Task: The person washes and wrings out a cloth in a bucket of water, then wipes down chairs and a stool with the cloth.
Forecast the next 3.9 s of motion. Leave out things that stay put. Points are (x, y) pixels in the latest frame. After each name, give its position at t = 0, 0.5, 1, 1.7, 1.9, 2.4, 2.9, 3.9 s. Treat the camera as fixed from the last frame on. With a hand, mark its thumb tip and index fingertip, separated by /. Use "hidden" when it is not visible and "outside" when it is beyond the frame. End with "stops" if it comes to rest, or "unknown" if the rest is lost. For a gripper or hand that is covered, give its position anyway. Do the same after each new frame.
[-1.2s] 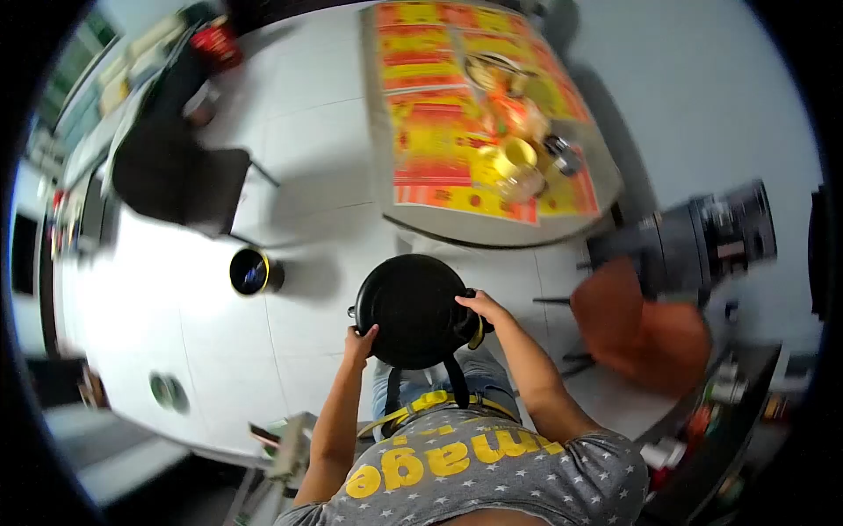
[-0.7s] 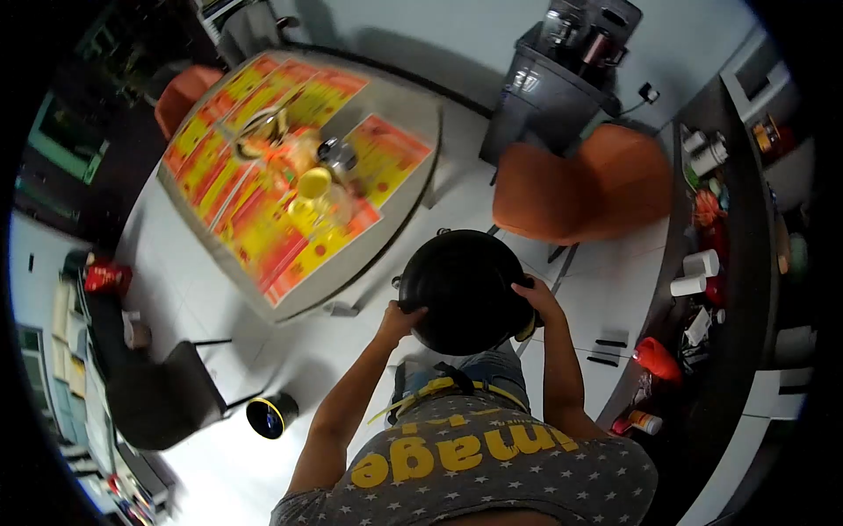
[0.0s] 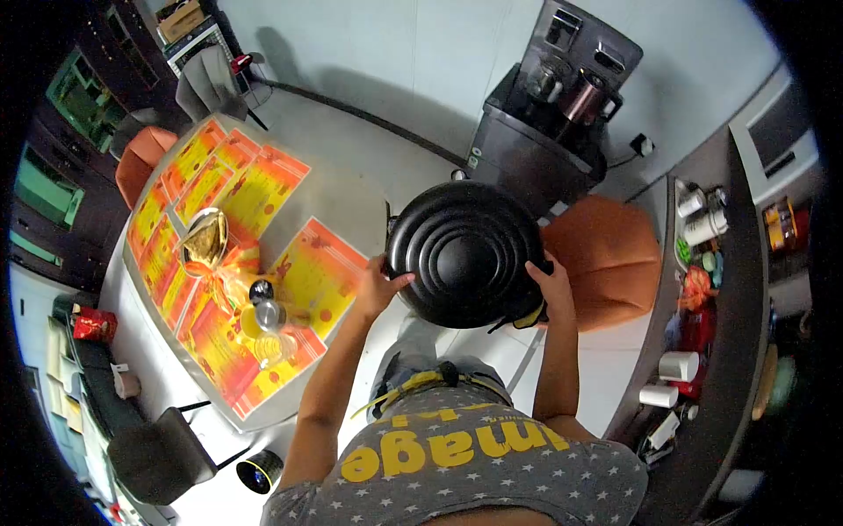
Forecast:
black round stool: (465, 255) (411, 144) (386, 89) (342, 62) (321, 64) (278, 76) (293, 98) (370, 176)
yellow and dark gray cloth: (526, 312) (486, 176) (445, 89) (389, 59) (362, 54) (306, 51) (275, 78) (341, 187)
left hand: (412, 277)/(397, 259) (367, 174)/(348, 170) (363, 113)/(348, 120) (322, 78)/(314, 87) (303, 82)/(297, 93) (261, 93)/(274, 105) (312, 103)/(326, 106) (392, 162)/(383, 161)
right hand: (526, 265)/(534, 253) (469, 129)/(481, 124) (420, 67)/(429, 67) (370, 44)/(373, 49) (344, 44)/(346, 47) (284, 55)/(286, 58) (270, 92)/(270, 97) (358, 186)/(365, 199)

